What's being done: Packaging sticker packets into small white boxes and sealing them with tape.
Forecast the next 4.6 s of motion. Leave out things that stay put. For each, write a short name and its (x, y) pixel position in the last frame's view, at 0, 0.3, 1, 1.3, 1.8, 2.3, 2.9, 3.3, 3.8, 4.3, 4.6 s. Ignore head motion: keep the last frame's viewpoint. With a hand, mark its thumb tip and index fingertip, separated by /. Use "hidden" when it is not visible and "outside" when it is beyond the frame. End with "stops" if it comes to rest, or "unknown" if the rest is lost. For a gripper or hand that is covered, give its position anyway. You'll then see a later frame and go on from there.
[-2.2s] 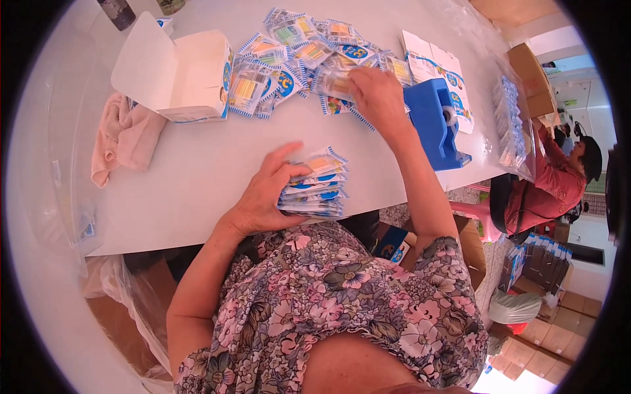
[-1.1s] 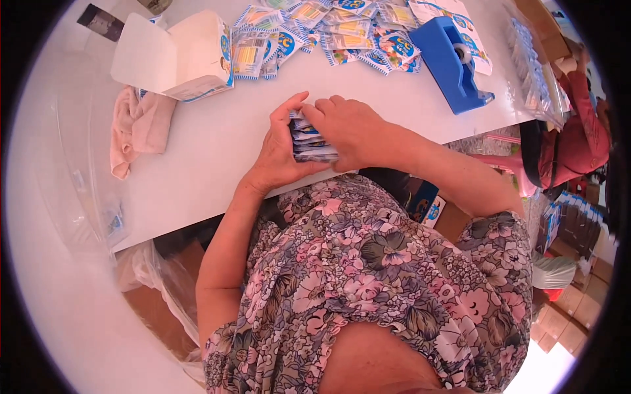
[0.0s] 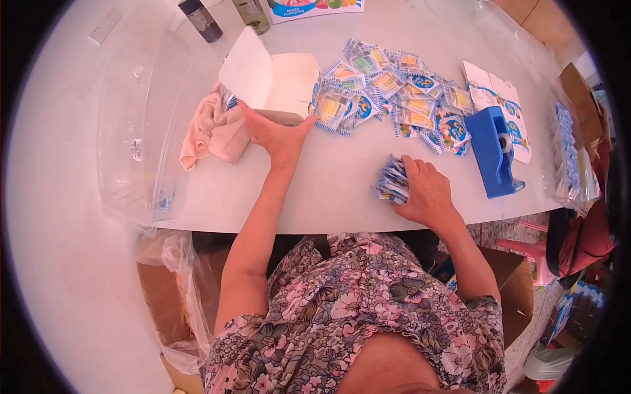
small white box with printed lid: (286, 89) (283, 100) (296, 153) (300, 156) (287, 159) (242, 163) stops
stack of blue-and-white sticker packets: (393, 181) (406, 166) (296, 159) (305, 160) (289, 163) (245, 166) stops
stack of blue-and-white sticker packets: hidden hidden hidden hidden hidden (339, 166) (357, 206) (349, 185) (356, 186) (364, 190) (356, 180)
left hand: (314, 116)/(240, 101) (302, 137)/(227, 116) (325, 191)/(256, 155) (326, 191)/(261, 155) (310, 194)/(244, 166) (313, 217)/(276, 201) (353, 209)/(346, 193) (353, 190)/(342, 172) (351, 195)/(349, 182) (354, 195)/(355, 184) (352, 184)/(347, 174)
right hand: (400, 201)/(406, 158) (403, 191)/(409, 148) (303, 171)/(308, 133) (319, 139)/(316, 128) (313, 142)/(312, 135) (359, 173)/(343, 162) (331, 105)/(341, 91) (393, 188)/(385, 174) (363, 147)/(369, 141) (356, 113)/(359, 100) (351, 133)/(347, 122)

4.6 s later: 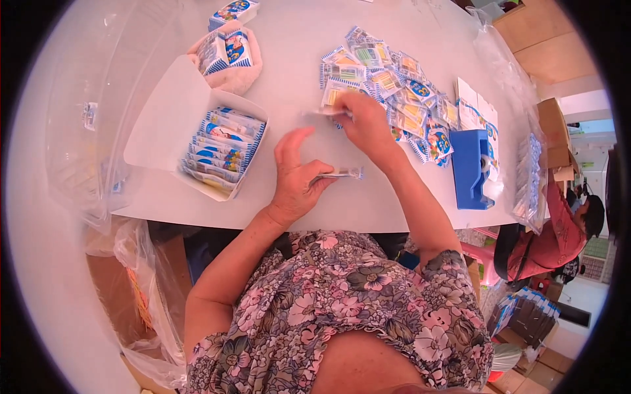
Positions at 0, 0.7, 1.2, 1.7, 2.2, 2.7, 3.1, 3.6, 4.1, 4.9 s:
stack of blue-and-white sticker packets: (337, 174) (342, 172) (341, 175) (341, 178) (341, 177) (343, 179) (344, 181) (345, 184) stops
left hand: (332, 177)/(329, 168) (332, 176)/(329, 163) (334, 184)/(330, 170) (333, 193)/(333, 169) (336, 194)/(333, 166) (338, 196)/(331, 169) (342, 202)/(337, 167) (338, 202)/(335, 168) (341, 202)/(340, 167) (339, 209)/(338, 167)
right hand: (336, 122)/(334, 110) (350, 161)/(341, 150) (347, 141)/(349, 132) (350, 115)/(349, 101) (347, 85)/(354, 84) (348, 144)/(347, 138) (355, 93)/(357, 86) (401, 101)/(387, 77) (355, 138)/(352, 128) (383, 104)/(371, 92)

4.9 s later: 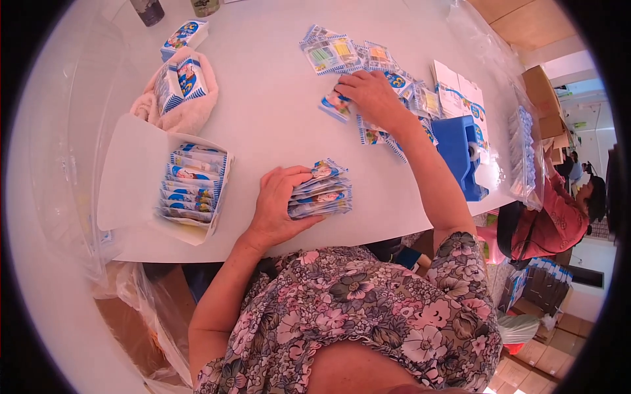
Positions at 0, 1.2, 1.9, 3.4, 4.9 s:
small white box with printed lid: (190, 187) (190, 187) (190, 187) (190, 187) (234, 160)
stack of blue-and-white sticker packets: (320, 191) (322, 197) (322, 194) (338, 149) (241, 155)
left hand: (316, 215)/(307, 176) (319, 221)/(312, 179) (318, 224)/(312, 181) (221, 205)/(146, 209) (270, 204)/(239, 167)
right hand: (354, 100)/(338, 89) (346, 155)/(346, 148) (374, 133)/(372, 124) (332, 169)/(349, 129) (259, 133)/(252, 123)

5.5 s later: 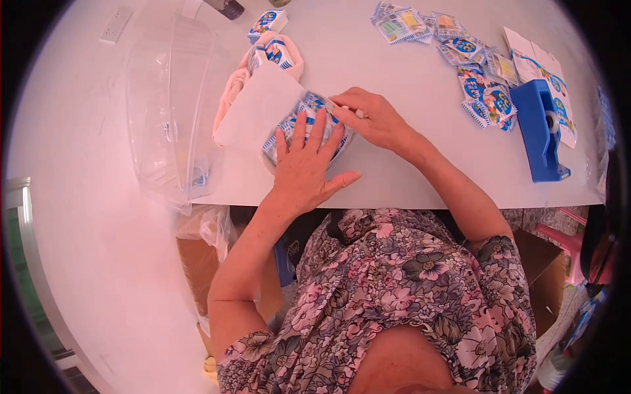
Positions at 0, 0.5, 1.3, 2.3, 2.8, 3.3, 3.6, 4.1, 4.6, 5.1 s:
small white box with printed lid: (301, 128) (294, 129) (284, 143) (291, 141) (290, 140) (307, 131) (324, 147) (336, 136) (348, 127) (342, 124)
stack of blue-and-white sticker packets: (308, 130) (304, 135) (300, 144) (301, 140) (301, 142) (318, 138) hidden hidden hidden hidden
left hand: (354, 175)/(336, 125) (339, 154)/(316, 116) (305, 179)/(303, 153) (341, 181)/(321, 138) (349, 178)/(329, 118) (335, 186)/(354, 144) (336, 200)/(355, 177) (327, 163)/(346, 141) (340, 163)/(346, 129) (334, 153)/(332, 141)
right hand: (339, 112)/(332, 101) (326, 139)/(320, 104) (335, 153)/(315, 134) (324, 155)/(321, 102) (332, 139)/(324, 107) (291, 46)/(281, 79) (302, 146)/(293, 141) (372, 168)/(339, 135) (386, 158)/(358, 117) (387, 149)/(363, 124)

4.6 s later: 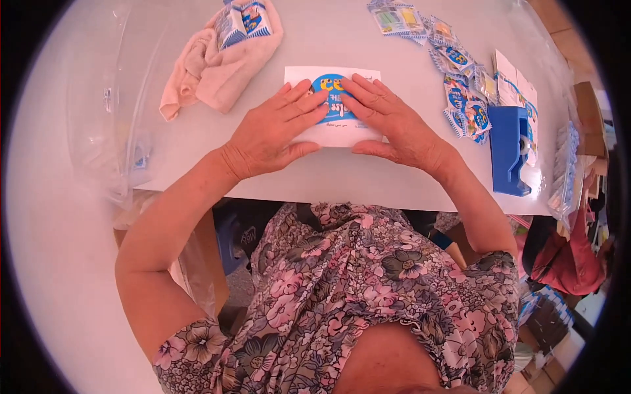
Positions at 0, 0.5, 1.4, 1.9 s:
left hand: (309, 144)/(325, 108) (304, 132)/(307, 119) (306, 145)/(300, 131) (305, 147)/(295, 144)
right hand: (360, 146)/(340, 97) (362, 136)/(344, 106) (361, 136)/(345, 109) (357, 152)/(343, 118)

